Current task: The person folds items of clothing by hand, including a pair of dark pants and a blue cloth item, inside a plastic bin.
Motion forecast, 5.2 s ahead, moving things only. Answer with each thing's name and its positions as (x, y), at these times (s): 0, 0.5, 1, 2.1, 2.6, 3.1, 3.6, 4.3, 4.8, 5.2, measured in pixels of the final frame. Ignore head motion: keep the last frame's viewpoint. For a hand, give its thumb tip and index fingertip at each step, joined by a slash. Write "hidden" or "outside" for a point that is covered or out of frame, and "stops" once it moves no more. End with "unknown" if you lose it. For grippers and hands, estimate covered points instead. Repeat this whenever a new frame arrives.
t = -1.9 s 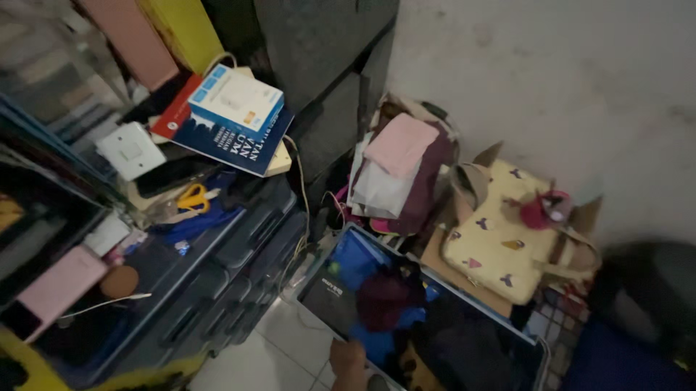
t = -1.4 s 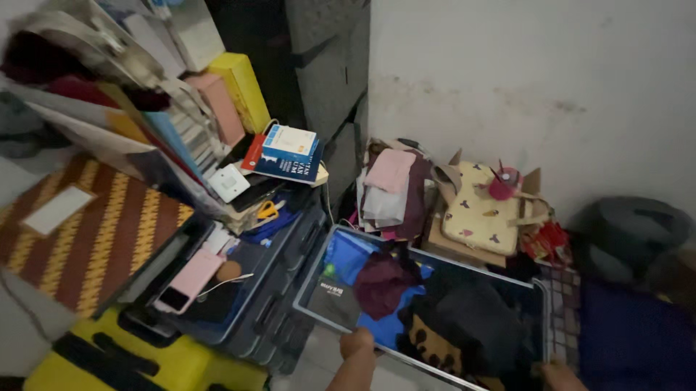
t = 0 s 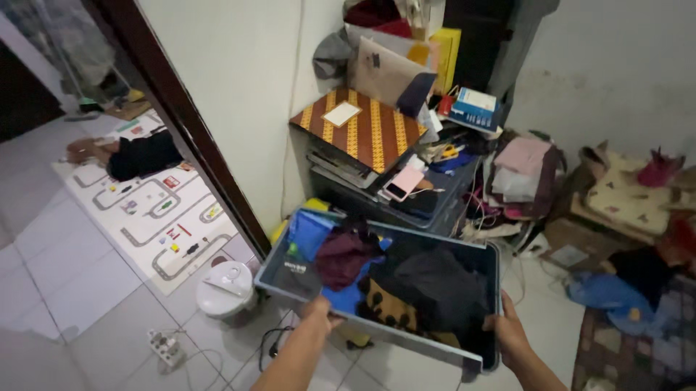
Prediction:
blue-gray plastic bin: (381, 285) (348, 266) (341, 247) (290, 211) stops
maroon underwear: (346, 254) (346, 254) (346, 254) (337, 255) (354, 248) (382, 220) (370, 235) (366, 256) (374, 249) (362, 278)
dark gray underwear: (438, 287) (438, 287) (438, 287) (318, 199) (230, 140) stops
left hand: (327, 292)/(327, 294) (301, 273)/(301, 278) (299, 268)/(298, 270) (302, 219)/(307, 201) (308, 187)/(317, 180) (293, 146)/(303, 149) (295, 152)/(295, 161) (296, 175)/(307, 178) (272, 190)/(277, 178) (289, 231)/(286, 228)
right hand: (489, 323)/(497, 290) (444, 310)/(459, 282) (426, 299)/(444, 276) (345, 239)/(352, 219) (326, 223)/(342, 200) (370, 181)/(372, 179) (355, 220)/(360, 211) (339, 241)/(343, 239) (380, 228)/(403, 253) (355, 265)/(364, 263)

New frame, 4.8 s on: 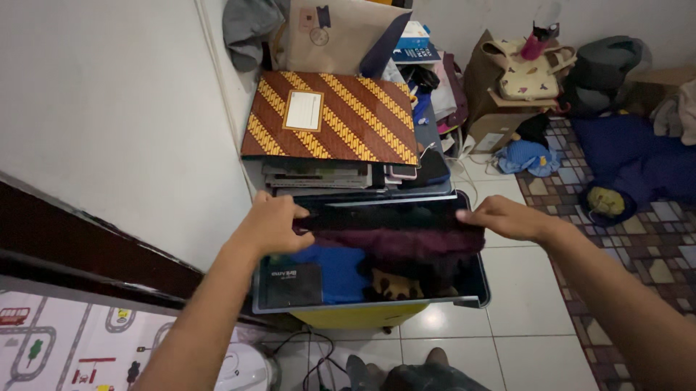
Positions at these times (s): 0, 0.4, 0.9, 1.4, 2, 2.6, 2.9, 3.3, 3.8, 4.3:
maroon underwear: (389, 232) (384, 264) (389, 271) (374, 254) (354, 255) (373, 256) (379, 248) (351, 264) (394, 237) (406, 235)
left hand: (314, 238)/(303, 217) (331, 268)/(323, 266) (333, 250)/(341, 250) (370, 208)/(385, 221) (334, 207)/(345, 216) (319, 259)/(327, 254) (311, 285)/(310, 272) (289, 262)/(294, 254) (294, 275)/(296, 269) (298, 269)/(308, 254)
right hand: (461, 220)/(493, 234) (434, 268)/(441, 260) (435, 252)/(433, 248) (403, 235)/(399, 226) (363, 257)/(356, 242) (457, 269)/(462, 267) (459, 264)/(425, 251) (443, 303)/(446, 297) (469, 238)/(465, 226) (498, 203)/(494, 198)

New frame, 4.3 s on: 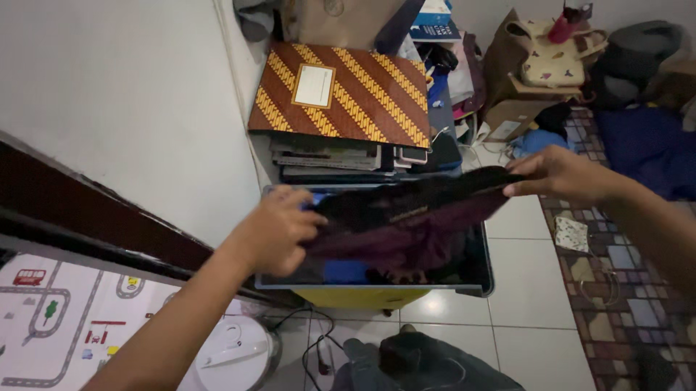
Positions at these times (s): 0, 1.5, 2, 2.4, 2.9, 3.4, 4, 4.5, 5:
maroon underwear: (411, 219) (399, 235) (412, 209) (418, 160) (409, 236) (421, 213) (411, 228) (398, 238) (413, 225)
left hand: (299, 248)/(310, 233) (325, 271)/(325, 262) (350, 216)/(337, 213) (313, 158)/(311, 156) (332, 258)/(332, 255) (353, 176)/(349, 173) (375, 220)/(372, 233) (385, 236)/(375, 242) (389, 210)/(397, 206)
right hand: (509, 191)/(505, 186) (482, 258)/(480, 247) (487, 205)/(484, 191) (510, 140)/(509, 117) (495, 253)/(491, 250) (486, 211)/(483, 205) (443, 216)/(451, 193) (401, 223)/(404, 208) (415, 200)/(414, 195)

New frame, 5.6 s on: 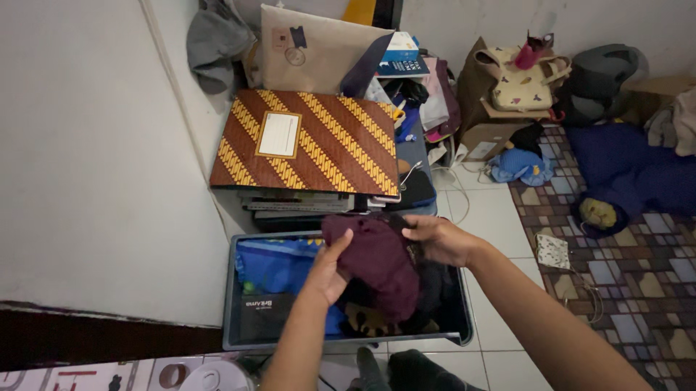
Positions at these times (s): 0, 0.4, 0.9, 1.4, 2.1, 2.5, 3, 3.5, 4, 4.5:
maroon underwear: (378, 258) (380, 250) (363, 236) (375, 264) (370, 259) (365, 262) (350, 284) (365, 301) (373, 285) (370, 281)
left hand: (350, 236)/(352, 224) (349, 236)/(360, 233) (364, 258)/(350, 237) (359, 275)/(352, 288) (348, 268)/(338, 270) (329, 269)/(338, 278) (342, 275)/(359, 278) (359, 285)/(366, 284) (344, 281)/(370, 276) (352, 270)/(338, 272)
right hand: (403, 231)/(385, 226) (397, 216)/(398, 212) (389, 253)/(385, 234) (401, 273)/(399, 277) (379, 295)/(390, 256) (379, 294)/(363, 265) (369, 314)/(353, 288) (381, 326)/(372, 317) (378, 270)/(375, 264) (369, 270)/(375, 256)

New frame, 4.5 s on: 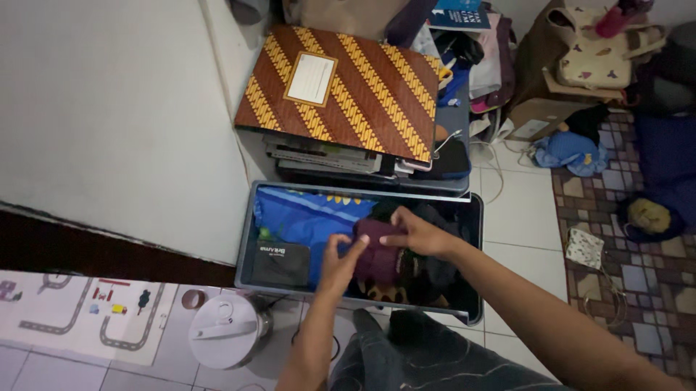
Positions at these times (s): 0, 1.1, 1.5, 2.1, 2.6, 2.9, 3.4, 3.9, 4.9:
maroon underwear: (381, 252) (329, 227) (331, 215) (334, 219) stops
dark gray underwear: (437, 266) (437, 266) (437, 266) (423, 245) (436, 225) (447, 235) (408, 265) (414, 264) (388, 272)
left hand: (364, 239)/(350, 238) (303, 212)/(296, 215) (344, 228)/(343, 203) (346, 231)/(349, 208) (433, 230)/(424, 194) (418, 215)/(424, 199) (342, 296)/(348, 288) (361, 283)/(352, 270) (414, 306)/(423, 276)
right hand: (382, 240)/(390, 227) (354, 235)/(341, 218) (361, 235)/(355, 215) (439, 241)/(446, 227) (444, 230)/(451, 219) (467, 208)/(456, 210) (465, 275)/(479, 255) (468, 272)/(481, 266) (447, 272)/(445, 247)

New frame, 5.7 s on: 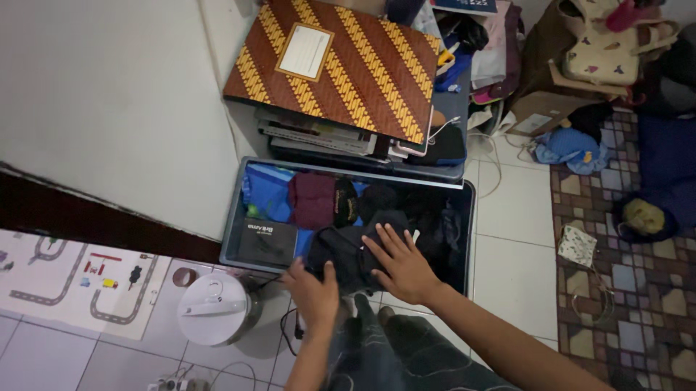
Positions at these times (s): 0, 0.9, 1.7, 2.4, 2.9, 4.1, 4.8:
dark gray underwear: (357, 254) (379, 238) (384, 241) (346, 230) (312, 195) stops
black garment with white tag: (424, 223) (424, 223) (424, 223) (424, 223) (424, 223) (405, 221) (432, 219)
left hand: (333, 259)/(307, 254) (408, 269)/(403, 258) (378, 258)/(390, 227) (328, 221)/(327, 211) (304, 191)/(287, 177) (336, 210)/(342, 185) (416, 195)/(410, 172)
right hand: (375, 272)/(367, 236) (418, 279)/(418, 244) (397, 275)/(398, 241) (374, 225)/(387, 208) (342, 202)/(355, 194) (418, 208)/(419, 207) (463, 217)/(467, 173)

